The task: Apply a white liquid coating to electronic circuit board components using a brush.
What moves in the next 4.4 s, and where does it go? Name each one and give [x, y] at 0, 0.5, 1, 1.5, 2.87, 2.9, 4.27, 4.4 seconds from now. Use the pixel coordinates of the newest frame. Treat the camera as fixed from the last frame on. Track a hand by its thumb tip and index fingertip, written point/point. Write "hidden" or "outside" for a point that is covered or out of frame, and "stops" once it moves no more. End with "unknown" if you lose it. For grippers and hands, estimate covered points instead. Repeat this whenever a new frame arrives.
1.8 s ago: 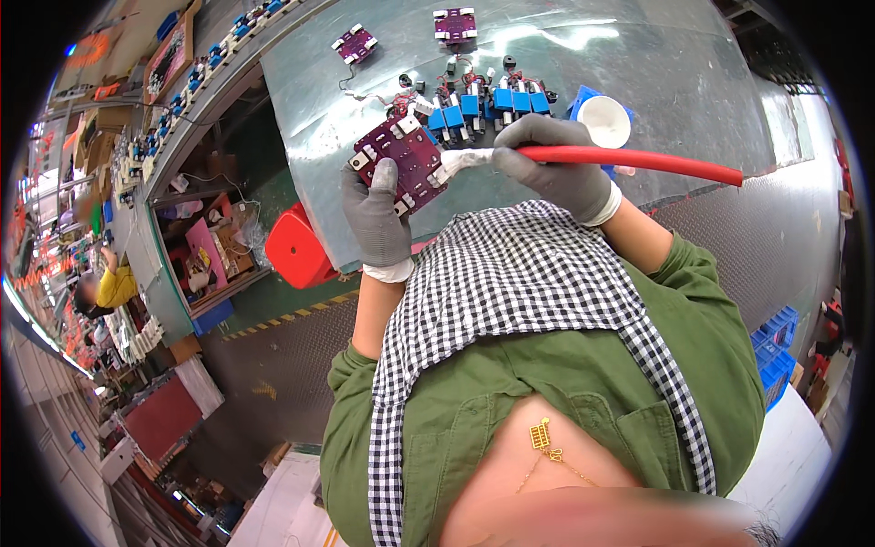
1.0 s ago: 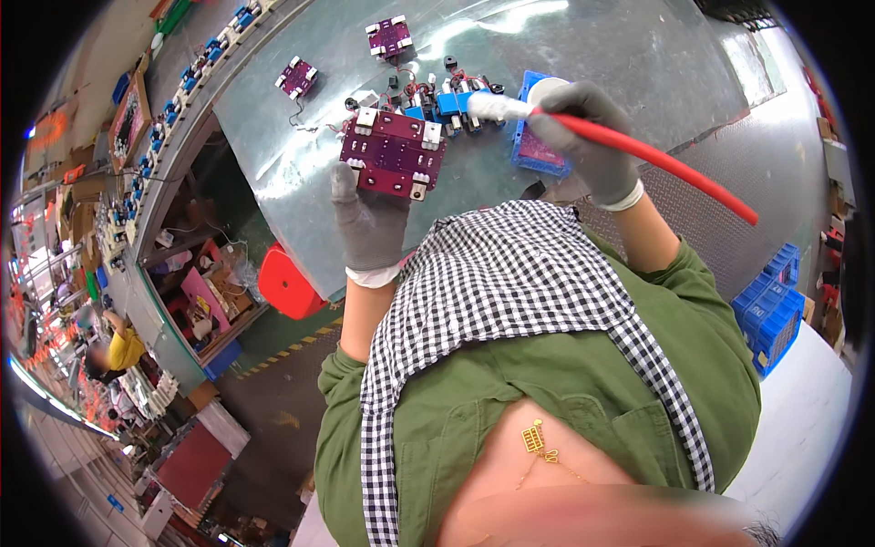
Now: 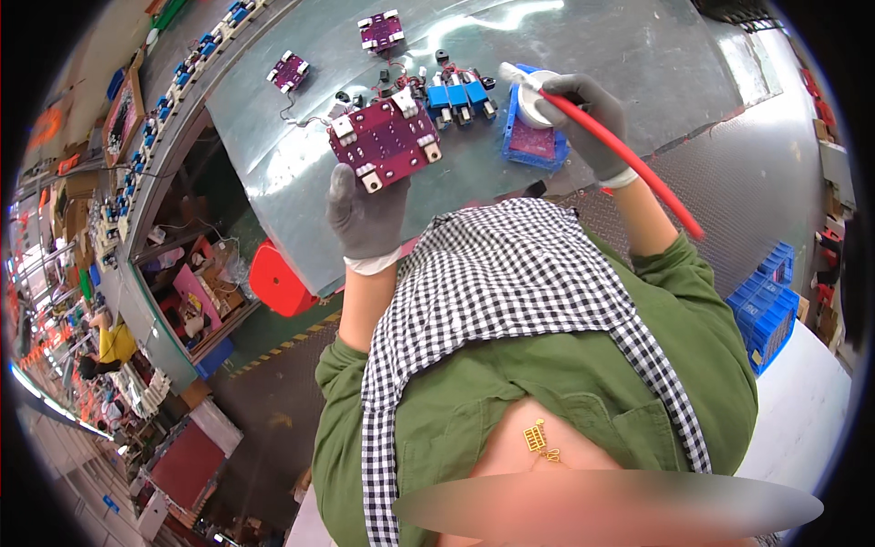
red-handled brush: [612, 141] [580, 183] [562, 185] [653, 84] [565, 154] [565, 155] [587, 150] [577, 161]
purple circuit board with blue block: [384, 141] [361, 133] [281, 139] [294, 109] stops
purple circuit board with blue block: hidden hidden [360, 159] [385, 155] [366, 178] [366, 179] [360, 153] [355, 151]
left hand: [332, 170]/[352, 125] [320, 169]/[332, 117] [258, 167]/[265, 119] [371, 135]/[336, 140] [366, 182]/[347, 157] [364, 183]/[345, 157] [328, 193]/[330, 134] [327, 194]/[329, 132]
right hand: [534, 107]/[541, 96] [472, 162]/[489, 158] [464, 161]/[469, 154] [610, 71]/[611, 70] [483, 163]/[477, 159] [480, 167]/[472, 163] [485, 137]/[495, 133] [480, 155]/[490, 149]

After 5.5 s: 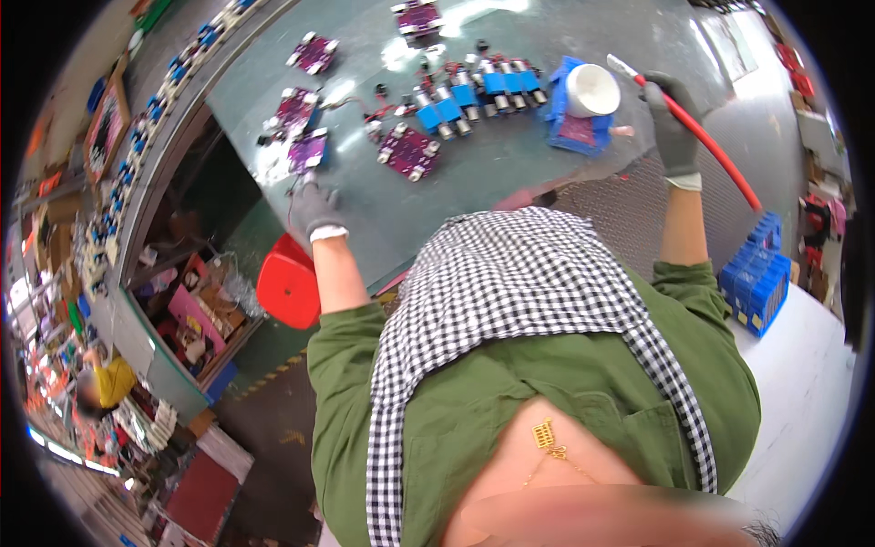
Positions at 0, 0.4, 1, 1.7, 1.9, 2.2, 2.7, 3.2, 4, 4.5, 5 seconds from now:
red-handled brush: [693, 126] [634, 117] [598, 133] [685, 113] [625, 131] [637, 141] [593, 176] [588, 172] [660, 121] [588, 131] [585, 153]
purple circuit board with blue block: [407, 150] [407, 159] [481, 159] [441, 136] [432, 140] [411, 134] [378, 144] [364, 162] [338, 224] stops
purple circuit board with blue block: [429, 118] [429, 118] [429, 118] [429, 118] [429, 118] [429, 118] [429, 118] [429, 118] [413, 119] [405, 156] [394, 159]
left hand: [307, 174]/[308, 175] [398, 158]/[388, 158] [421, 175]/[406, 151] [300, 222]/[346, 120] [324, 177]/[370, 128] [349, 168]/[361, 111] [345, 180]/[351, 120] [338, 158]/[349, 127] [431, 117]/[408, 120] [387, 172]/[370, 152] [381, 171]/[369, 146]
right hand: [653, 84]/[646, 77] [610, 95]/[610, 83] [517, 130]/[518, 121] [635, 84]/[631, 76] [604, 103]/[600, 91] [572, 100]/[578, 93] [503, 159]/[518, 156] [509, 154]/[518, 149] [622, 93]/[619, 80] [510, 122]/[504, 109] [506, 161]/[498, 150]

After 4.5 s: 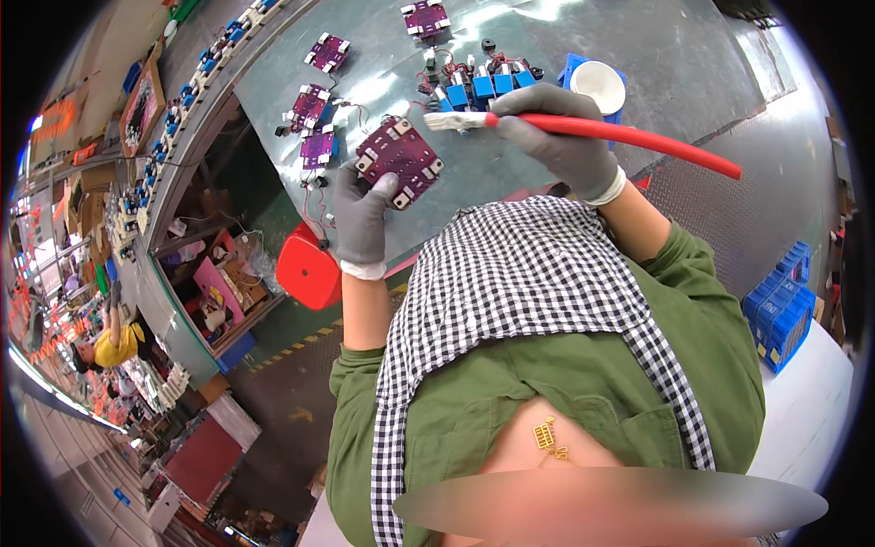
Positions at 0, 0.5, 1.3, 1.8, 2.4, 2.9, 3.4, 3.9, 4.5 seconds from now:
red-handled brush: [585, 127] [581, 150] [639, 119] [606, 169] [608, 161] [599, 91] [600, 131] [591, 152] [638, 97]
purple circuit board with blue block: [399, 161] [385, 166] [407, 145] [397, 134] [311, 132] [343, 88] stops
purple circuit board with blue block: [441, 112] [441, 112] [441, 112] [441, 112] [441, 112] [416, 122] [411, 161] [401, 158] [394, 136]
left hand: [391, 173]/[376, 154] [384, 173]/[373, 149] [365, 167]/[388, 122] [358, 173]/[369, 118] [302, 134]/[316, 111] [434, 119]/[406, 110] [396, 161]/[386, 146] [392, 161]/[381, 143] [316, 168]/[365, 113]
right hand: [507, 122]/[500, 109] [503, 161]/[495, 150] [604, 89]/[599, 72] [511, 146]/[524, 145] [526, 138]/[528, 132] [587, 84]/[590, 77] [516, 120]/[511, 110] [507, 149]/[503, 143] [602, 83]/[600, 74]

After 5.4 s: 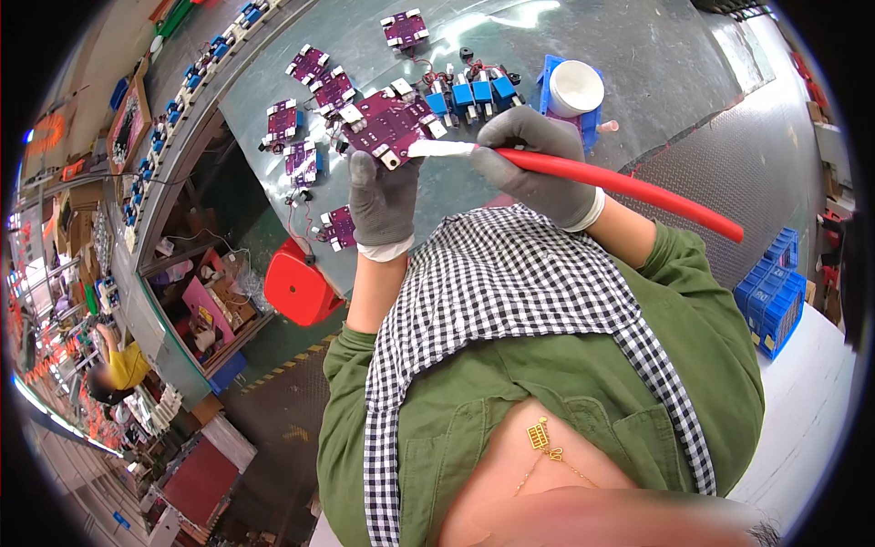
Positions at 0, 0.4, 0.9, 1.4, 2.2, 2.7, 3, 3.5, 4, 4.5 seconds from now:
red-handled brush: [580, 171] [587, 162] [582, 102] [599, 123] [609, 144] [609, 121] [613, 147] [574, 182] [659, 113] [642, 109]
purple circuit board with blue block: [390, 124] [368, 136] [334, 178] stops
purple circuit board with blue block: [436, 103] [436, 103] [403, 120] [408, 147] [406, 134] [414, 140] [447, 92] [418, 130] [359, 114] [349, 110]
purple circuit board with blue block: [462, 94] [462, 94] [462, 94] [462, 94] [462, 94] [462, 94] [462, 94] [462, 94] [462, 94] [445, 92]
left hand: [356, 158]/[374, 112] [346, 142]/[353, 120] [425, 112]/[386, 102] [387, 146]/[374, 134] [378, 144]/[362, 131] [358, 146]/[392, 113] [361, 142]/[376, 95] [363, 154]/[373, 111] [331, 110]/[354, 119] [459, 107]/[439, 95]
right hand: [476, 150]/[487, 145] [489, 140]/[495, 132] [570, 89]/[571, 84] [511, 110]/[508, 98] [526, 127]/[521, 119] [589, 88]/[583, 78] [528, 109]/[540, 105] [475, 159]/[490, 154] [607, 83]/[606, 72] [598, 79]/[593, 66]

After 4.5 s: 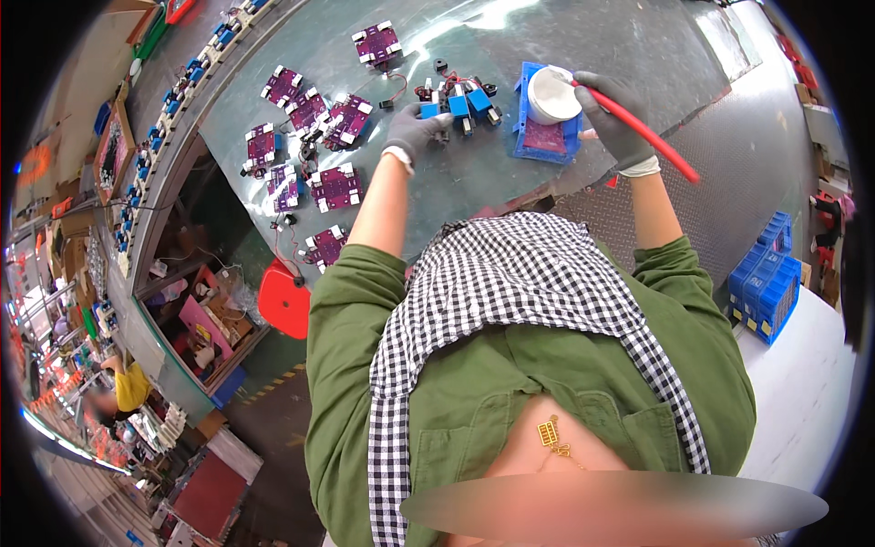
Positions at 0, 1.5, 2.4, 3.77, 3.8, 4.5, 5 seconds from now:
red-handled brush: [629, 119] [577, 123] [545, 201] [580, 140] [577, 140] [623, 114] [603, 144]
purple circuit board with blue block: [429, 111] [383, 182] [387, 148] [368, 194] stops
purple circuit board with blue block: [458, 105] [458, 105] [458, 105] [425, 162] [426, 164] [380, 154] [393, 148]
left hand: [446, 119]/[427, 108] [336, 170]/[364, 147] [348, 171]/[360, 154] [409, 158]/[404, 140] [412, 162]/[406, 143] [294, 179]/[355, 135] [353, 167]/[368, 132]
right hand: [583, 90]/[579, 76] [553, 100]/[548, 89] [443, 184]/[454, 177] [494, 131]/[487, 122] [490, 134]/[484, 125] [556, 88]/[550, 84] [523, 110]/[527, 104]

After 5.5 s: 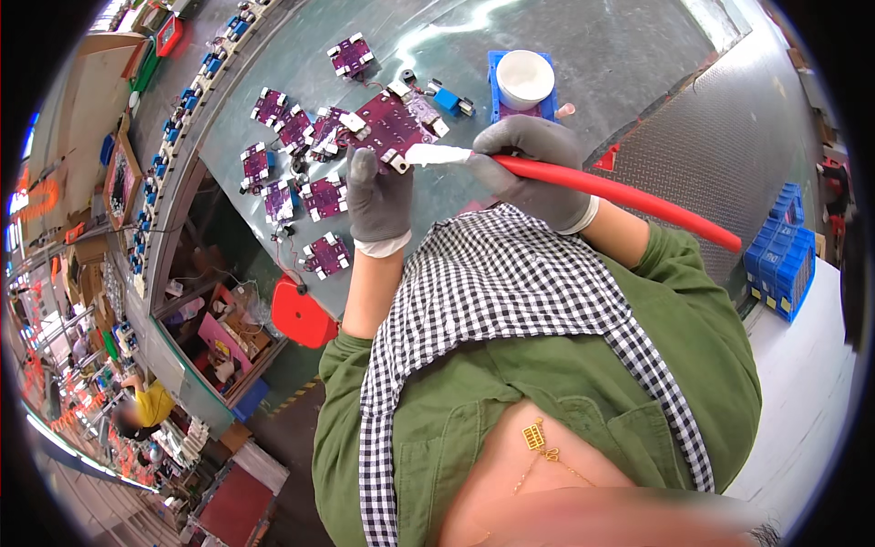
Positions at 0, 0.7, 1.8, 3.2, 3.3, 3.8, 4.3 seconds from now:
red-handled brush: [577, 179] [557, 79] [601, 132] [603, 141] [595, 149] [649, 112] [615, 64]
purple circuit board with blue block: [392, 126] [406, 151] stops
purple circuit board with blue block: [446, 100] [446, 100] [409, 120] [384, 113] [389, 109] [389, 100] [382, 81]
left hand: [360, 155]/[368, 118] [408, 103]/[380, 107] [403, 133]/[411, 117] [363, 152]/[372, 104] [365, 157]/[374, 105] [369, 101]/[382, 90] [326, 121]/[345, 119]
right hand: [472, 158]/[481, 152] [537, 66]/[537, 62] [509, 128]/[507, 120] [499, 124]/[510, 118] [499, 128]/[508, 121] [575, 73]/[567, 48] [623, 59]/[615, 43]

